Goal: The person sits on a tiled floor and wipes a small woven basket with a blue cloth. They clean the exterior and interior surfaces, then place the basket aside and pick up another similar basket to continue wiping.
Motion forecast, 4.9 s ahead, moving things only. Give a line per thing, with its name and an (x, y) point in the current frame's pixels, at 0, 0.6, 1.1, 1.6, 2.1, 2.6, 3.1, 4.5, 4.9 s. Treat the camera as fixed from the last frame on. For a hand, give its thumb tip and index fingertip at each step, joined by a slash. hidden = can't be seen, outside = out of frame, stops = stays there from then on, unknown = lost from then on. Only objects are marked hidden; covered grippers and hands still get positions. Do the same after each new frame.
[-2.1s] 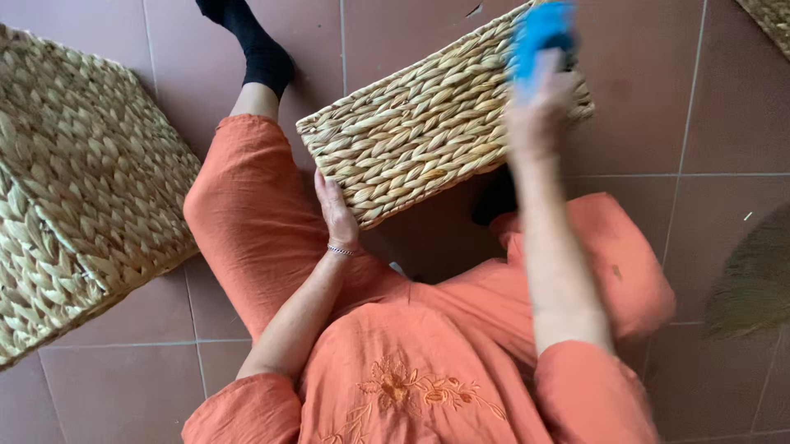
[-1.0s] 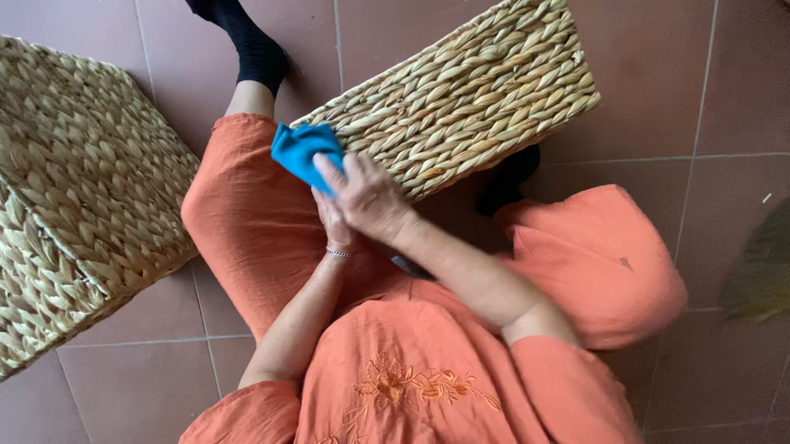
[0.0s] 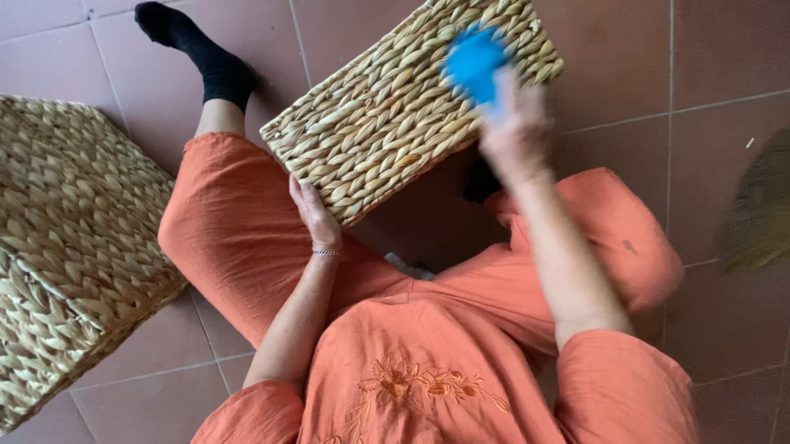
blue cloth: (476, 64) (345, 183) (417, 101) (520, 46) (563, 29) outside (339, 203) (331, 97) outside
small woven basket: (413, 105) (406, 103) (416, 99) (401, 103) (400, 88) (417, 37) (398, 88) (397, 110) (379, 141)
left hand: (304, 185)/(297, 167) (294, 184)/(287, 166) (303, 178)/(295, 160) (307, 176)/(298, 160) (297, 180)/(296, 163) (327, 160)/(339, 143) (218, 131)/(224, 97) (256, 119)/(280, 144) (256, 129)/(281, 147)
right hand: (484, 109)/(504, 71) (372, 209)/(371, 179) (422, 148)/(437, 110) (523, 70)/(549, 36) (554, 42)/(566, 29) (500, 29)/outside (377, 238)/(364, 195) (380, 165)/(366, 108) (405, 36)/outside

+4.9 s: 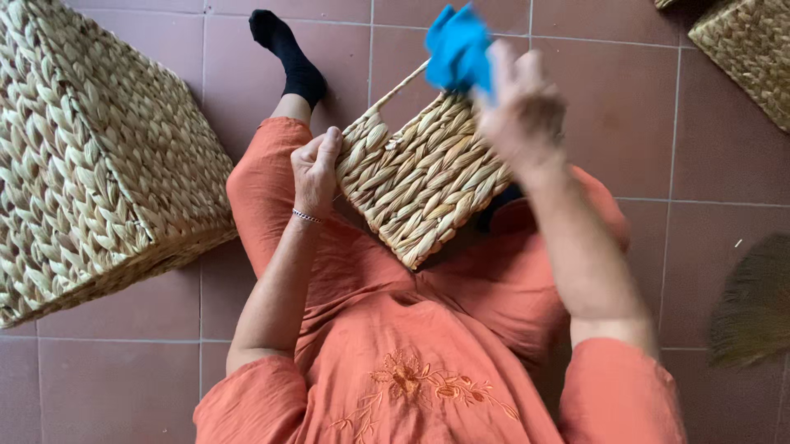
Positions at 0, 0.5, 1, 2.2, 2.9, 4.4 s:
blue cloth: (459, 52) (347, 227) (473, 102) (538, 126) (499, 132) (465, 88)
small woven basket: (430, 166) (445, 148) (435, 158) (425, 185) (472, 120) (458, 160)
left hand: (334, 132)/(347, 153) (320, 143)/(328, 166) (324, 136)/(334, 157) (444, 64)/(422, 95) (398, 141)/(397, 155) (382, 192)/(396, 197)
right hand: (474, 88)/(494, 45) (385, 253)/(372, 216) (472, 152)/(495, 108) (541, 144)/(549, 125) (501, 167)/(522, 124) (467, 110)/(483, 73)

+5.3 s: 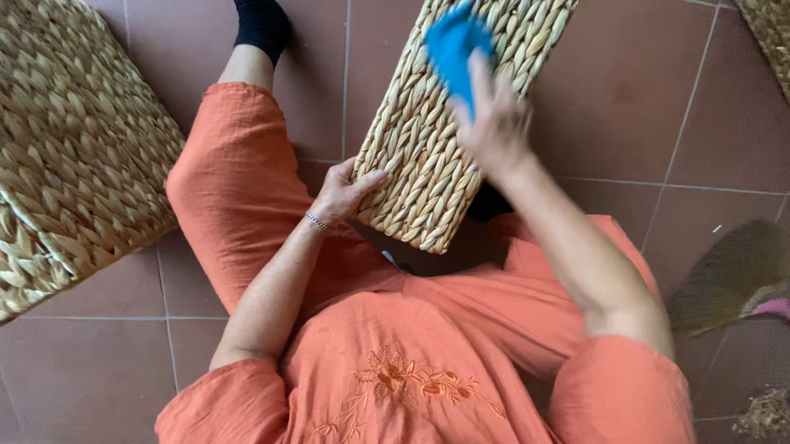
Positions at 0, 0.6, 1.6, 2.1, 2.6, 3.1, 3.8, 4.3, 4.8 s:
blue cloth: (458, 52) (517, 4) (514, 5) (380, 210) (526, 14) outside (604, 40) (435, 174) (410, 179)
small woven basket: (454, 117) (449, 112) (449, 111) (459, 92) (437, 109) (429, 112) (463, 41) (427, 62) (430, 95)
left hand: (380, 172)/(384, 160) (355, 164)/(368, 176) (351, 151)/(372, 170) (344, 147)/(371, 160) (340, 149)/(362, 166) (390, 36)/(395, 43) (339, 54)/(360, 79) (311, 98)/(330, 115) (329, 144)/(336, 155)
right hand: (451, 97)/(477, 49) (527, 4)/outside (518, 15)/outside (402, 238)/(387, 208) (526, 50)/outside outside (595, 84)/(637, 32) (457, 215)/(477, 161) (419, 233)/(433, 165)

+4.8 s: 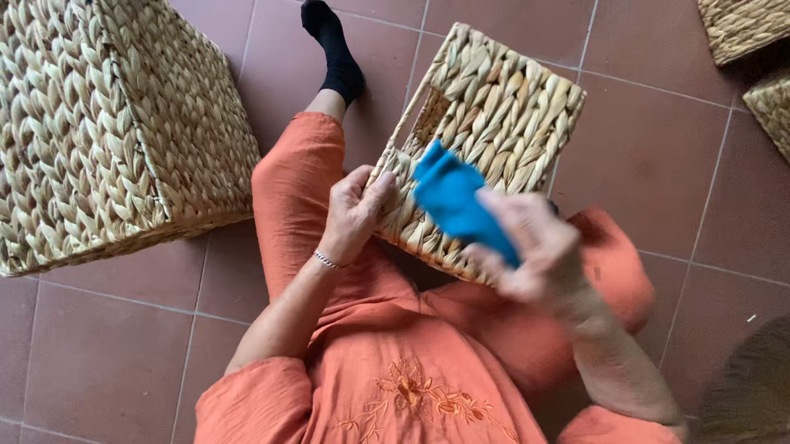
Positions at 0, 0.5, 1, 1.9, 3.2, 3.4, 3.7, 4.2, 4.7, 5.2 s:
blue cloth: (459, 201) (522, 63) (430, 138) (496, 88) (399, 244) (513, 81) (442, 181) (568, 99) (568, 124) (554, 136)
small woven basket: (479, 148) (459, 173) (463, 163) (444, 173) (472, 151) (446, 169) (456, 173) (448, 179) (440, 188) (490, 112)
left hand: (389, 175)/(392, 186) (375, 191)/(380, 200) (361, 182)/(369, 197) (352, 186)/(357, 204) (366, 193)/(372, 211) (364, 187)/(367, 210) (351, 192)/(364, 208) (351, 194)/(366, 205) (437, 90)/(431, 101) (402, 129)/(407, 147)
right hand: (460, 250)/(480, 190) (516, 104)/(550, 51) (450, 173)/(460, 133) (504, 124)/(526, 79) (434, 268)/(423, 236) (518, 117)/(544, 72) (456, 228)/(460, 187) (565, 101)/(590, 70) (584, 120)/(574, 99) (549, 170)/(575, 125)

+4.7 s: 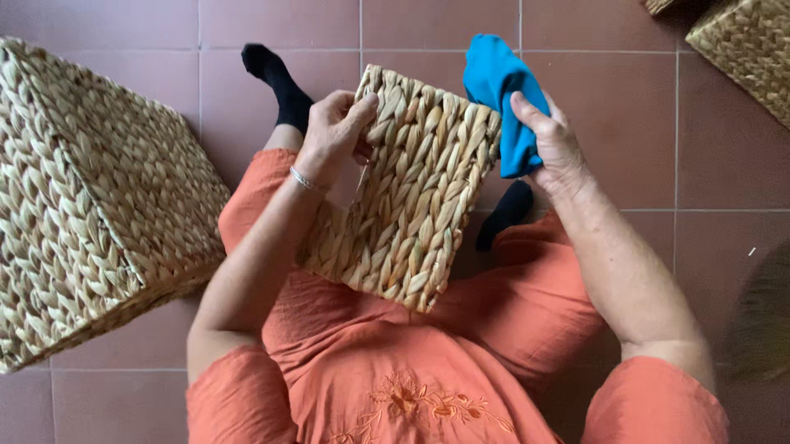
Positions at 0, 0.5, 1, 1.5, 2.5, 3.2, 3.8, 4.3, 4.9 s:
blue cloth: (505, 99) (492, 113) (390, 200) (458, 85) (392, 240) (458, 73) (448, 87) (416, 236) (472, 119)
small woven basket: (401, 187) (429, 105) (435, 140) (442, 160) (449, 164) (450, 172) (441, 171) (446, 166) (429, 160)
left hand: (373, 96)/(373, 108) (354, 140)/(364, 156) (351, 233)/(362, 228) (359, 220)/(369, 235) (366, 231)/(381, 240) (365, 235)/(379, 243) (360, 232)/(372, 242) (359, 226)/(369, 240) (355, 215)/(368, 222)
right hand: (516, 91)/(506, 74) (495, 146)/(510, 98) (410, 237)/(401, 197) (459, 117)/(470, 71) (421, 258)/(404, 233) (456, 74)/(464, 53) (465, 106)/(468, 78) (438, 255)/(429, 228) (476, 150)/(491, 112)

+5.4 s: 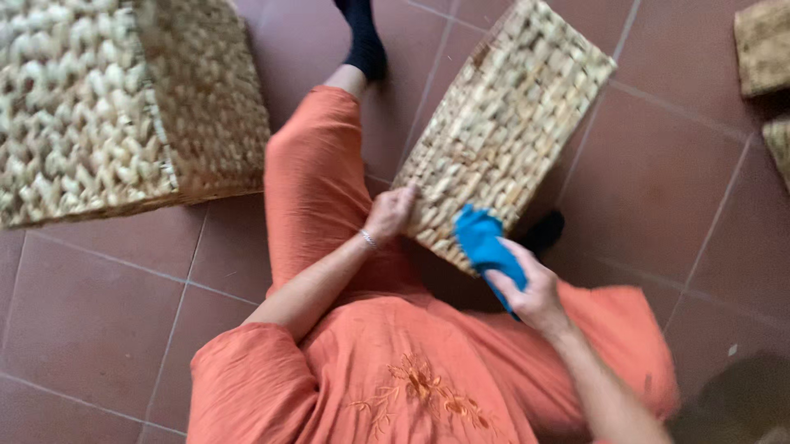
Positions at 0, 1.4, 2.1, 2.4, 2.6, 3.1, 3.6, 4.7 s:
blue cloth: (488, 250) hidden outside (212, 4) (213, 27) (140, 40) (180, 38) (524, 80)
small woven basket: (504, 136) (140, 162) hidden hidden hidden hidden hidden hidden
large woven basket: (130, 105) (187, 12) (136, 99) (122, 119) (108, 121) outside (14, 88) (246, 103)
left hand: (414, 187)/(419, 201) outside outside outside outside outside outside (510, 86)/(522, 88)
right hand: (492, 275)/(504, 241) outside outside outside outside (89, 60)/outside (168, 65)/(186, 7) (496, 154)/(577, 63)

